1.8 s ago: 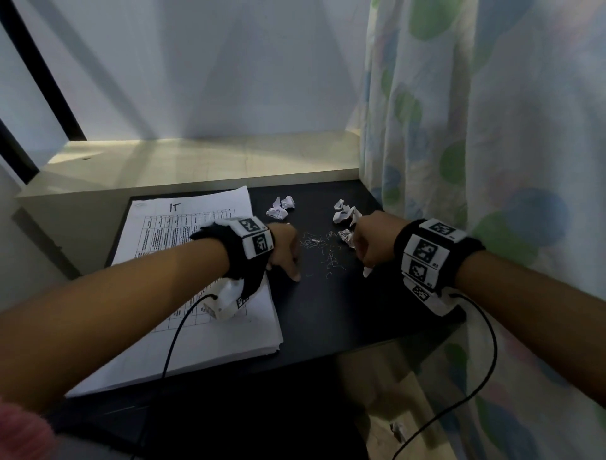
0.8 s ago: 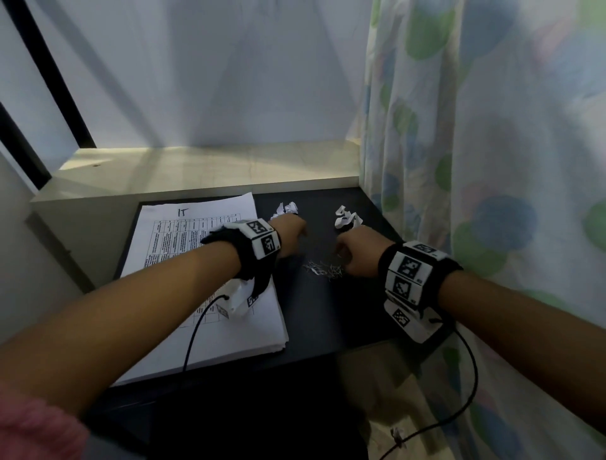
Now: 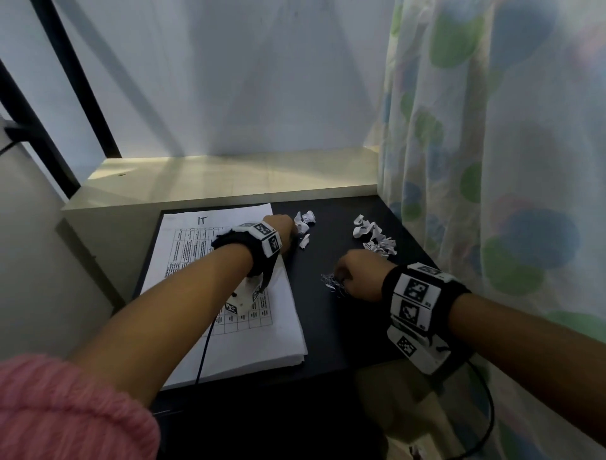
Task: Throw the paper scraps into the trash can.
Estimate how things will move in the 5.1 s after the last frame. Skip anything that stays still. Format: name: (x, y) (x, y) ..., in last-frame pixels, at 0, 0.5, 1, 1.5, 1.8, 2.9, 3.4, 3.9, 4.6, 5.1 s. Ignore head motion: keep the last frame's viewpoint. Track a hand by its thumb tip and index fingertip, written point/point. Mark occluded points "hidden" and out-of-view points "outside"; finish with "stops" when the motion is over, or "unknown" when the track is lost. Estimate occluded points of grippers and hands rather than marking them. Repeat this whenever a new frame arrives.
bunch of tiny metal staples: (332, 283) (337, 287) (337, 287) (335, 285) (331, 288) (344, 289) (344, 288) (332, 256) (40, 355) outside
left hand: (282, 241)/(287, 236) (291, 259)/(289, 255) (331, 296)/(326, 273) (327, 291)/(326, 274) (327, 289)/(324, 276) (336, 284)/(330, 277) (335, 285)/(329, 284) (315, 258)/(318, 259) outside outside
right hand: (348, 279)/(344, 281) (354, 288)/(340, 280) (348, 297)/(343, 271) (337, 289)/(339, 279) (336, 281)/(338, 280) (347, 276)/(350, 277) (346, 281)/(350, 279) (342, 254)/(336, 255) (35, 362)/(35, 368) outside

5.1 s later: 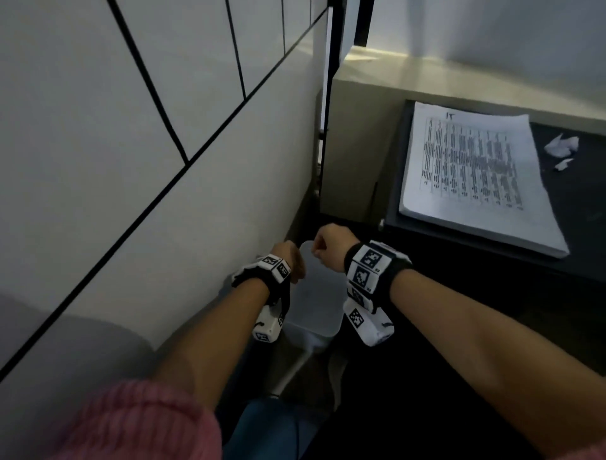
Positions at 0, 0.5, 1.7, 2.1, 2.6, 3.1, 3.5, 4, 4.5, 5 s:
left hand: (305, 274)/(300, 273) (308, 278)/(301, 273) (348, 176)/(354, 162) (512, 158)/(518, 151) (565, 190)/(564, 184) (602, 215)/(602, 213) (602, 214)/(589, 206) (594, 221)/(591, 206) (589, 224)/(582, 212) (605, 230)/(593, 214)
right hand: (319, 248)/(316, 250) (325, 277)/(327, 278) (371, 227)/(355, 209) outside/(593, 188) outside outside outside outside outside/(599, 231) outside

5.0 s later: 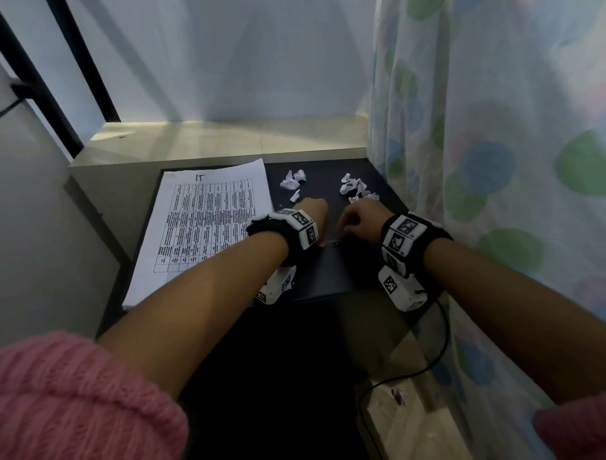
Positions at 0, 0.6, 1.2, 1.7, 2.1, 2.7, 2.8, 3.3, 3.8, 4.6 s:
few tiny metal staples: (330, 242) (330, 242) (337, 242) (343, 243) (337, 246) (340, 245) (340, 245) (341, 246) (333, 248) (362, 256)
left hand: (323, 244)/(317, 232) (329, 245)/(330, 233) (336, 234)/(331, 224) (333, 232)/(328, 227) (328, 239)/(324, 231) (332, 251)/(329, 232) (331, 249)/(325, 233) (325, 247)/(320, 232) (323, 249)/(320, 235) (329, 246)/(321, 237)
right hand: (348, 229)/(340, 229) (349, 235)/(345, 231) (354, 225)/(353, 225) (349, 234)/(344, 229) (339, 234)/(340, 232) (337, 249)/(340, 233) (335, 250)/(338, 236) (333, 246)/(336, 237) (329, 244)/(331, 241) (359, 244)/(353, 242)

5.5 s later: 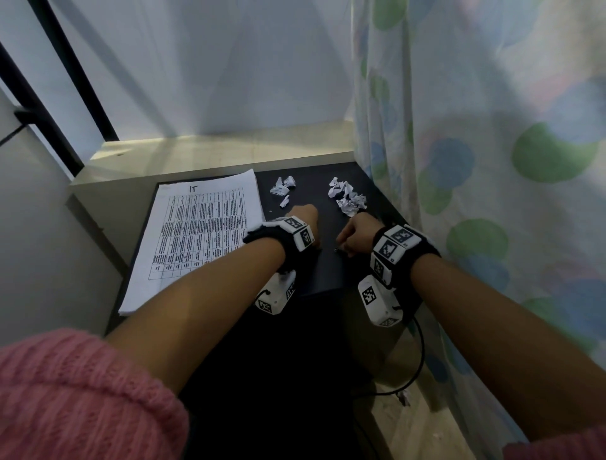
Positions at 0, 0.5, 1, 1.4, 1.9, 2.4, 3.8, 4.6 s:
left hand: (320, 242)/(311, 231) (317, 229)/(313, 226) (312, 229)/(300, 240) (312, 232)/(304, 231) (314, 228)/(311, 222) (312, 239)/(312, 235) (296, 225)/(290, 224) (88, 267)/(97, 275)
right hand: (344, 246)/(338, 244) (346, 245)/(338, 244) (349, 245)/(341, 242) (348, 245)/(342, 243) (333, 241)/(339, 234) (330, 254)/(337, 243) (340, 239)/(348, 243) (132, 286)/(134, 291)

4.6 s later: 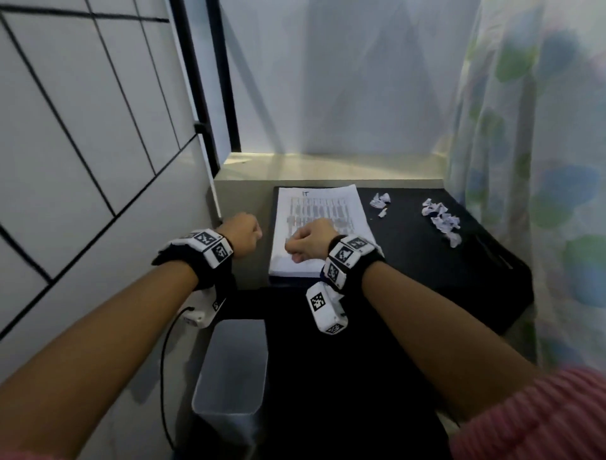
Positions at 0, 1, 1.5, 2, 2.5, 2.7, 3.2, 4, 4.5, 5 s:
small bunch of crumpled white paper scraps: (380, 201) (380, 201) (380, 201) (380, 201) (380, 201) (380, 201) (380, 201) (380, 201) (388, 216) (387, 215)
large bunch of crumpled white paper scraps: (443, 221) (443, 221) (443, 221) (443, 221) (443, 221) (443, 221) (443, 221) (433, 216) (420, 234) (428, 223)
left hand: (255, 233)/(256, 241) (215, 339)/(216, 340) (227, 355)/(217, 355) (214, 338)/(206, 344) (217, 263)/(212, 242) (273, 228)/(270, 207) (388, 222)/(389, 209) (392, 222)/(397, 188) (387, 216)/(389, 214) (385, 215)/(387, 213)
right hand: (286, 251)/(290, 254) (238, 344)/(242, 343) (240, 351)/(244, 347) (226, 341)/(230, 337) (235, 271)/(223, 252) (316, 235)/(305, 217) (451, 237)/(448, 218) (445, 229)/(423, 197) (428, 240)/(424, 234) (439, 224)/(427, 221)

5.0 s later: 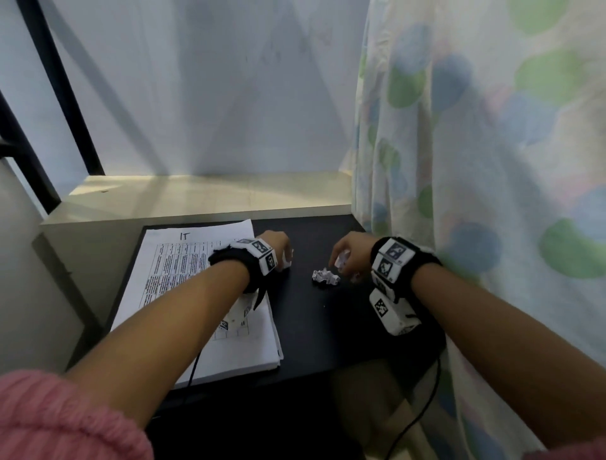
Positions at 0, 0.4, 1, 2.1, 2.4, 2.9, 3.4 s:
small bunch of crumpled white paper scraps: (287, 260) (287, 262) (268, 252) outside outside outside outside
large bunch of crumpled white paper scraps: (331, 272) (318, 275) (354, 265) outside outside outside outside
left hand: (283, 264)/(287, 258) (283, 262)/(284, 250) (263, 265)/(263, 253) outside outside outside outside/(26, 444)
right hand: (343, 274)/(330, 269) (319, 286)/(312, 275) (350, 280)/(350, 273) outside outside outside outside

